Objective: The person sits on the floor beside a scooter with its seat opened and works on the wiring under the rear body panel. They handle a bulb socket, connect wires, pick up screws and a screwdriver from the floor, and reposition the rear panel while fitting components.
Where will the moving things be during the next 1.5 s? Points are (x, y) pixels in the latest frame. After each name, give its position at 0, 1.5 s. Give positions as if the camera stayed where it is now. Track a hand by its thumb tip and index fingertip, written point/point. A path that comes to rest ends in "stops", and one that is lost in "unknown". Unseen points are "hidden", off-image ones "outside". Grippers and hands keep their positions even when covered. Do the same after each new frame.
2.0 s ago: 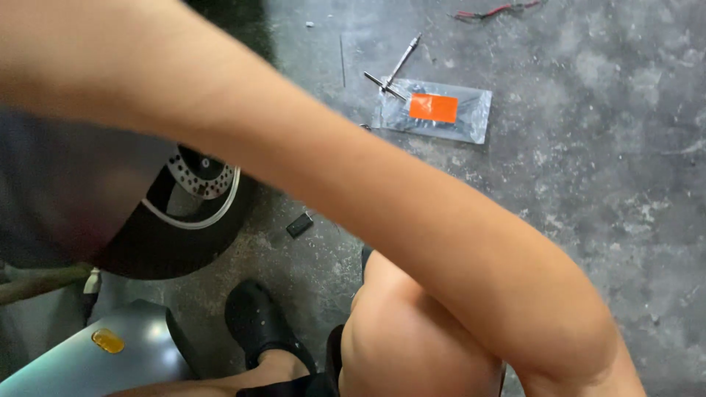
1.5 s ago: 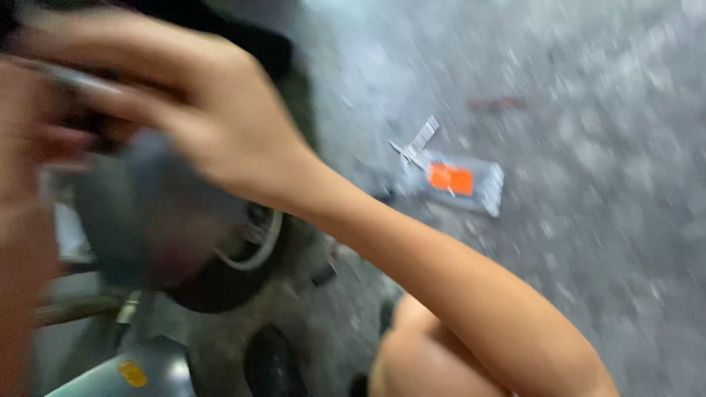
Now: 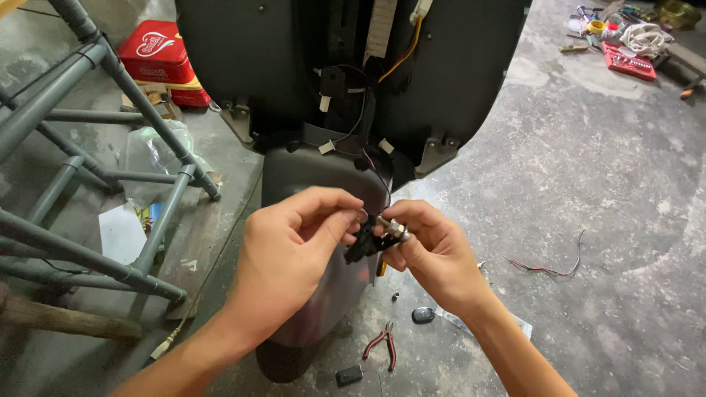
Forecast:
left hand: (350, 214)/(361, 205) (340, 247)/(367, 223)

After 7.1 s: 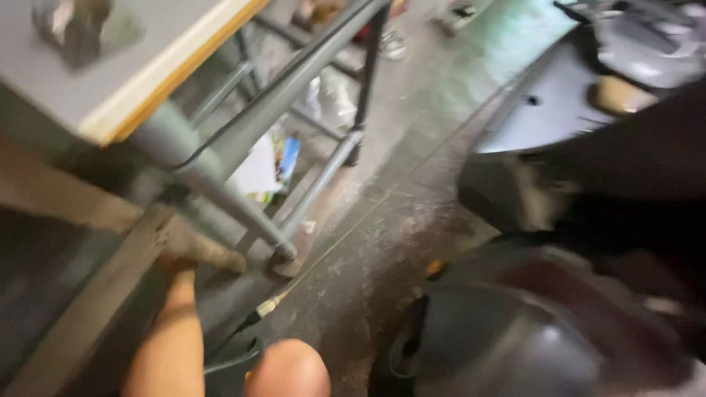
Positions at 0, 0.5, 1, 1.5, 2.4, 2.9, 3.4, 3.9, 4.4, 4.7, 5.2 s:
left hand: (127, 239)/(121, 241) (190, 301)/(187, 303) outside outside outside outside outside outside outside outside outside

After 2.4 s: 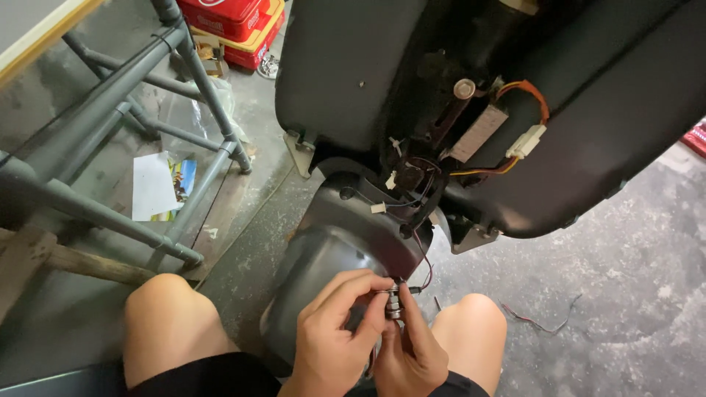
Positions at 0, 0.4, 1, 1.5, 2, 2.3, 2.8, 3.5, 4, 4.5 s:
black horn with metal bolt and wires: (393, 298) (387, 281) (389, 277) (399, 286) (401, 293) (405, 300) (399, 296) (393, 293) (400, 307) (399, 310)
small metal washer: hidden hidden hidden hidden hidden hidden hidden (385, 277) (398, 295) (397, 296)
left hand: (380, 294)/(380, 281) (375, 285)/(372, 270) (375, 288)/(378, 275) (387, 292)/(392, 279) (393, 315)/(400, 289) (392, 310)/(399, 297) (389, 309)/(391, 293) (376, 290)/(375, 272) (386, 292)/(392, 287) (387, 294)/(406, 291)
right hand: (386, 317)/(404, 288) (389, 306)/(403, 283) (398, 305)/(408, 283) (406, 313)/(414, 291) (408, 318)/(418, 296) (405, 321)/(419, 307) (398, 316)/(412, 293) (395, 318)/(406, 295) (402, 322)/(411, 301) (401, 323)/(408, 302)

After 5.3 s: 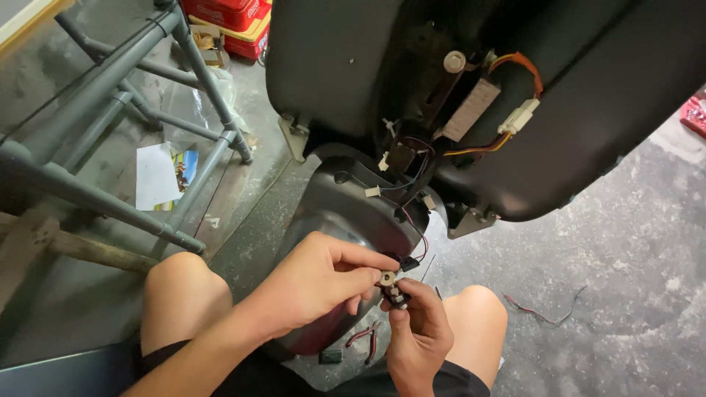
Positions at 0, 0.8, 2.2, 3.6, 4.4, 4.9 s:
black horn with metal bolt and wires: (393, 292) (390, 282) (387, 286) (405, 292) (404, 300) (407, 301)
left hand: (376, 277)/(395, 270) (378, 278)/(387, 269) (380, 319)/(385, 271) (387, 172)/(389, 140) (387, 166)/(389, 147) (385, 164)/(381, 157)
right hand: (394, 305)/(402, 284) (393, 303)/(402, 281) (390, 296)/(402, 268) (422, 308)/(430, 282) (423, 316)/(429, 291) (424, 318)/(431, 291)

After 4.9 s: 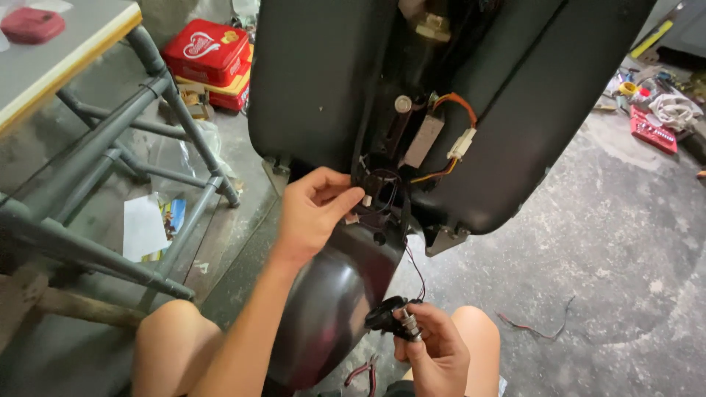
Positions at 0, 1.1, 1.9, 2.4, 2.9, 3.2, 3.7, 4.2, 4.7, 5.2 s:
black horn with metal bolt and wires: (393, 318) (386, 319) (392, 320) (392, 319) (398, 320) (399, 321) (402, 325) stops
thick black cable: (364, 114) (379, 111) (392, 110) (411, 110) (404, 107) (401, 115) (403, 113) (403, 113) (416, 113) (421, 117)
left hand: (359, 191)/(356, 186) (373, 206)/(359, 202) (384, 205)/(375, 195) (387, 199)/(391, 177) (386, 134)/(377, 117) (393, 140)/(386, 129) (369, 194)/(364, 178) (370, 200)/(364, 197) (411, 151)/(407, 135) (393, 164)/(389, 157)
right hand: (410, 332)/(415, 306) (407, 339)/(408, 308) (412, 339)/(412, 310) (415, 337)/(413, 308) (421, 341)/(419, 310) (422, 348)/(420, 313) (425, 349)/(424, 318) (431, 353)/(426, 320) (426, 353)/(425, 320) (426, 348)/(426, 318)

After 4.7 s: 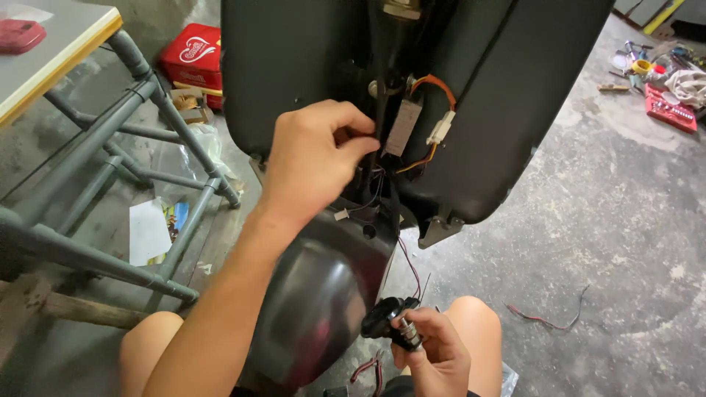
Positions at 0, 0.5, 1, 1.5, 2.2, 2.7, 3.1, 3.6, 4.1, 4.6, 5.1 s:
black horn with metal bolt and wires: (390, 321) (393, 319) (395, 321) (405, 323) (398, 324) (395, 327) (391, 329) (391, 328) (399, 328) (394, 330) (390, 322)
thick black cable: (382, 104) (382, 107) (386, 108) (371, 105) (372, 112) (376, 107) (373, 108) (362, 97) (397, 83) (398, 69) (397, 60)
left hand: (375, 142)/(371, 126) (358, 157)/(355, 149) (370, 214)/(373, 193) (367, 210)/(368, 187) (352, 220)/(377, 187) (359, 232)/(371, 188) (375, 237)/(373, 182) (357, 133)/(348, 99) (376, 139)/(389, 94) (374, 135)/(394, 64) (369, 153)/(398, 69)
right hand: (413, 348)/(413, 314) (413, 343)/(415, 312) (412, 341)/(414, 316) (429, 349)/(430, 319) (419, 347)/(423, 319) (415, 348)/(418, 321) (410, 351)/(413, 321) (414, 353)/(415, 321) (423, 349)/(424, 323) (418, 351)/(421, 324) (413, 346)/(415, 315)

